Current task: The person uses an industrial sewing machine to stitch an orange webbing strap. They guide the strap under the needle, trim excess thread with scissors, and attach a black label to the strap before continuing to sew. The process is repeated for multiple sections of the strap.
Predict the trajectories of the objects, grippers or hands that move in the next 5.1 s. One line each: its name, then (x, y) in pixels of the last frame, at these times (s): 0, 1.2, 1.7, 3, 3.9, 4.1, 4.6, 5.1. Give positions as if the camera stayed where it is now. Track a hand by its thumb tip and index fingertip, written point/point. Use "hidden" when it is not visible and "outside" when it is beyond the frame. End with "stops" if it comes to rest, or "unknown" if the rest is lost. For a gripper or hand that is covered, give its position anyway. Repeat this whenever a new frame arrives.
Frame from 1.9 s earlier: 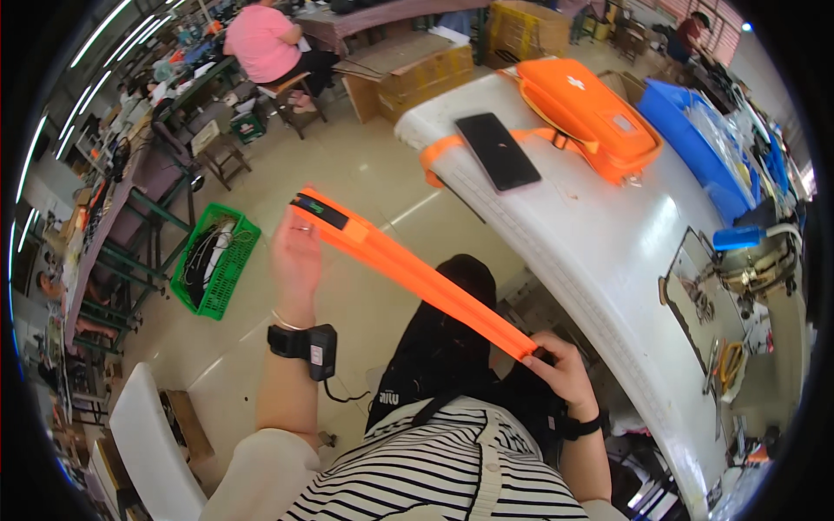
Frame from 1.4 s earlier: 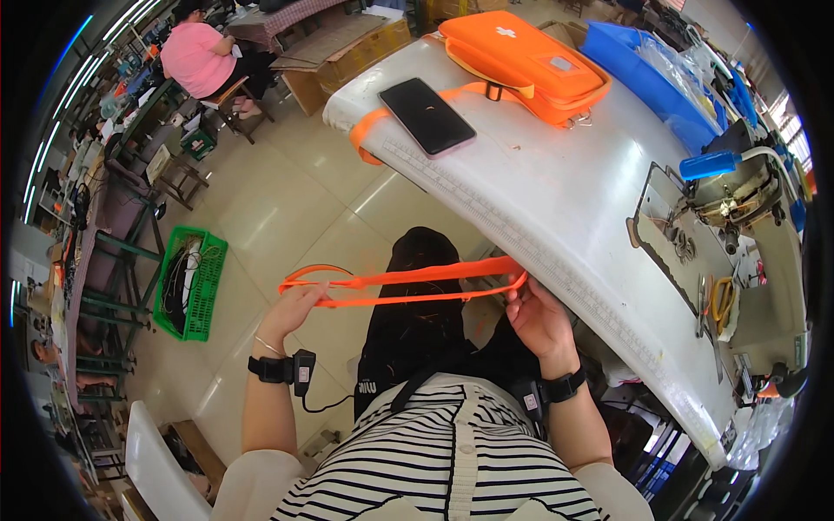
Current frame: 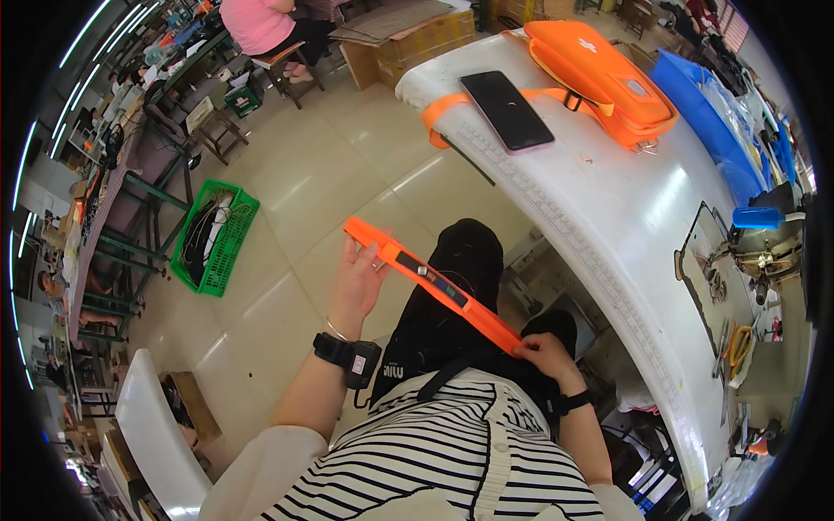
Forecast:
orange webbing strap with black label: (434, 284) (475, 276) (652, 301) (649, 270) (653, 263) stops
left hand: (374, 245)/(362, 220) (458, 242)/(447, 189) (682, 232)/(690, 222) (686, 262)/(685, 254) (681, 273)/(686, 274) (682, 276)/(686, 274) (688, 265)/(693, 259) (684, 238)/(702, 220)
right hand: (515, 354)/(517, 348) (519, 332)/(507, 331) (630, 355)/(637, 330) (700, 307)/(707, 281) (697, 312)/(701, 281) (698, 314)/(701, 277) (693, 304)/(705, 271) (688, 308)/(691, 270)

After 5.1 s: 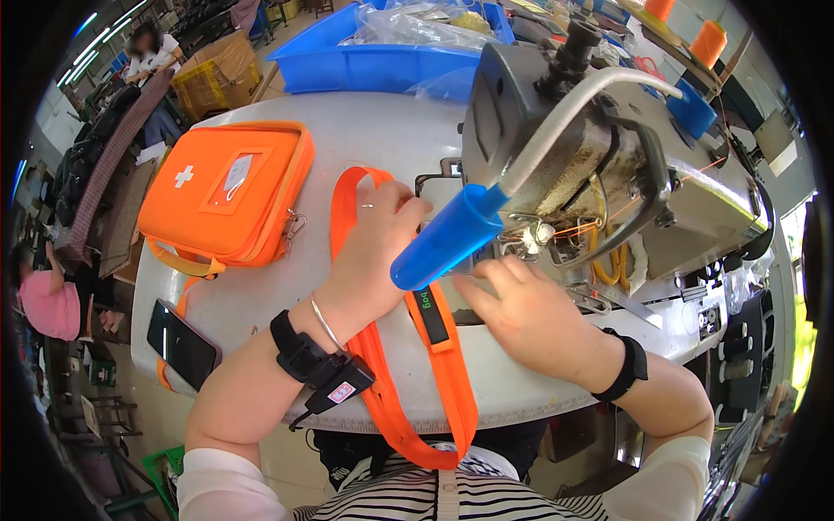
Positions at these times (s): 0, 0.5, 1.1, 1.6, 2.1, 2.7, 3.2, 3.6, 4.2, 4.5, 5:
orange webbing strap with black label: (414, 326) (369, 339) (428, 347) (472, 335) (465, 330) (473, 330) (475, 331) (468, 333) (473, 333) (468, 339) (457, 335)
left hand: (426, 250)/(427, 210) (383, 272)/(383, 245) (427, 287)/(434, 261) (456, 288)/(480, 268) (441, 277)/(477, 255) (451, 278)/(478, 262) (442, 280)/(477, 265) (436, 275)/(472, 262) (433, 287)/(464, 282) (435, 308)/(461, 301) (430, 302)/(463, 296)
right hand: (496, 312)/(463, 276) (447, 315)/(428, 276) (463, 386)/(452, 369) (505, 389)/(504, 375) (497, 380)/(490, 359) (503, 377)/(496, 359) (508, 376)/(496, 359) (498, 381)/(482, 357) (475, 403)/(466, 380) (480, 411)/(477, 388) (469, 413)/(464, 394)

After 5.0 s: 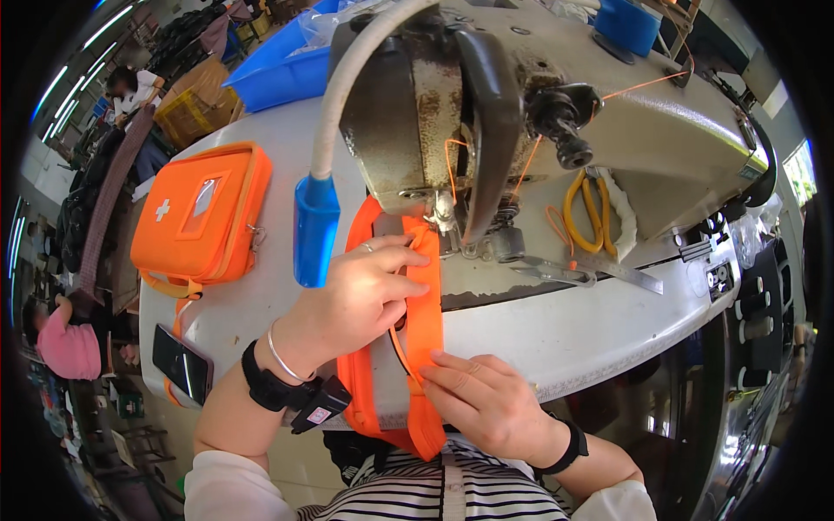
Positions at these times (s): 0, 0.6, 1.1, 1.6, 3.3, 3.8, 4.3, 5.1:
left hand: (393, 294)/(426, 284) (398, 302)/(428, 287) (398, 291)/(427, 277) (406, 317)/(416, 305) (419, 320)/(443, 304) (415, 308)/(438, 296) (411, 313)/(444, 298) (405, 289)/(433, 267)
right hand: (446, 405)/(436, 386) (458, 403)/(445, 383) (466, 394)/(444, 373) (455, 409)/(435, 389) (466, 402)/(445, 393) (463, 402)/(441, 392) stops

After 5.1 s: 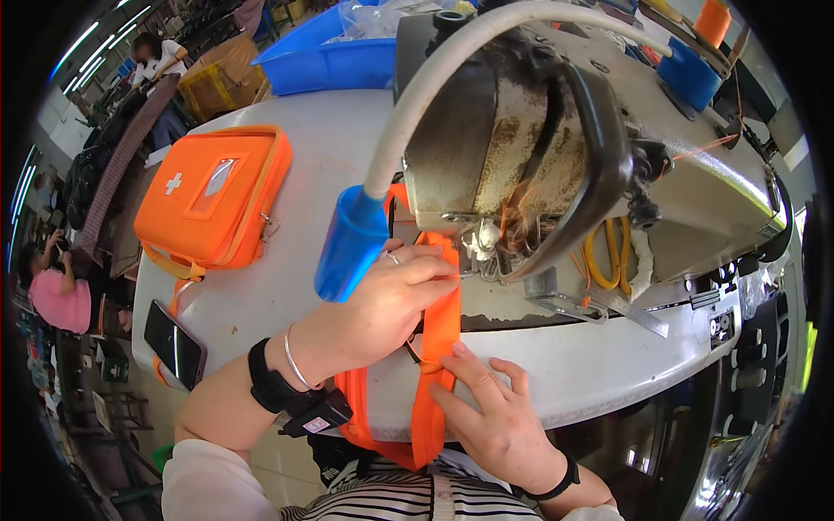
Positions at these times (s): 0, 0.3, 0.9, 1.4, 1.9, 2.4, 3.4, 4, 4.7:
left hand: (417, 301)/(450, 282) (416, 293)/(450, 269) (415, 316)/(441, 312) (420, 329)/(449, 321) (422, 325)/(451, 319) (421, 310)/(450, 294) (415, 307)/(452, 287) (421, 302)/(453, 264) (421, 286)/(453, 261)
right hand: (457, 417)/(439, 389) (460, 407)/(442, 375) (461, 408)/(444, 392) (465, 410)/(448, 392) (465, 415)/(448, 396) (461, 404)/(443, 383) (452, 404)/(433, 378) (448, 404)/(431, 375) (455, 435)/(449, 397)

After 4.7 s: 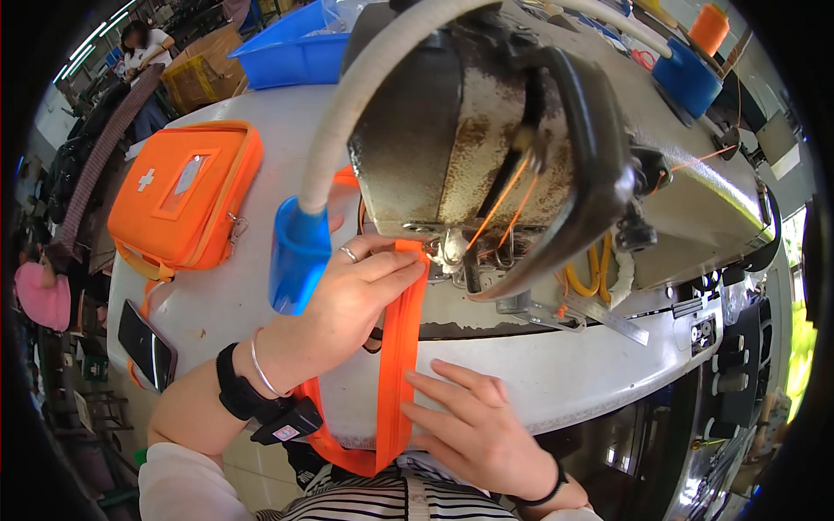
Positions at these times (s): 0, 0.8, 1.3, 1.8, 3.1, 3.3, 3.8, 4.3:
orange webbing strap with black label: (401, 336) (404, 321) (413, 323) (320, 333) (360, 479) (352, 466) (338, 471) (339, 476)
small metal thread snips: (542, 314) (542, 314) (542, 314) (542, 314) (542, 314) (543, 318) (396, 475) (362, 475)
left hand: (387, 293)/(420, 267) (414, 284)/(425, 258) (410, 283)/(417, 265) (371, 418)/(368, 412) (348, 481)/(349, 470) (347, 465)/(350, 453) (350, 479)/(351, 466) (343, 479)/(350, 468)
right hand: (426, 444)/(418, 406) (758, 230)/(763, 223) (745, 244)/(760, 227) (765, 229)/(765, 215) (770, 213)/(774, 204) (566, 331)/(570, 310) (443, 464)/(415, 454) (367, 477)/(372, 465)

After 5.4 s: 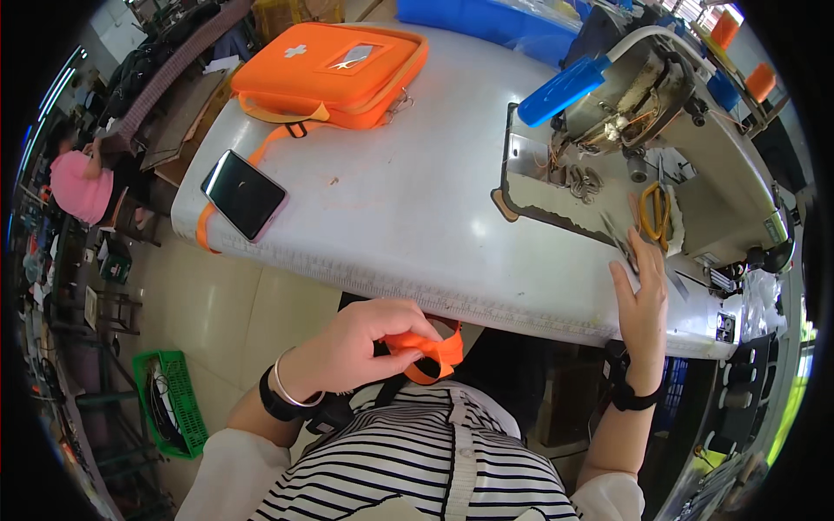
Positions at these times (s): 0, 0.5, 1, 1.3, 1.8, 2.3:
orange webbing strap with black label: (430, 352) (468, 331) (479, 306) (492, 333) (503, 343) (534, 318)
small metal thread snips: (619, 242) (628, 228) stops
left hand: (421, 359)/(431, 346) (430, 324)/(466, 283) (436, 301)/(450, 244) (484, 367)/(511, 286) (438, 444)/(472, 406) (489, 315)/(504, 280)
right hand: (621, 263)/(628, 242) (496, 353)/(489, 336) (498, 339)/(526, 280) (516, 357)/(517, 308) (552, 304)/(550, 286) (562, 309)/(571, 295)

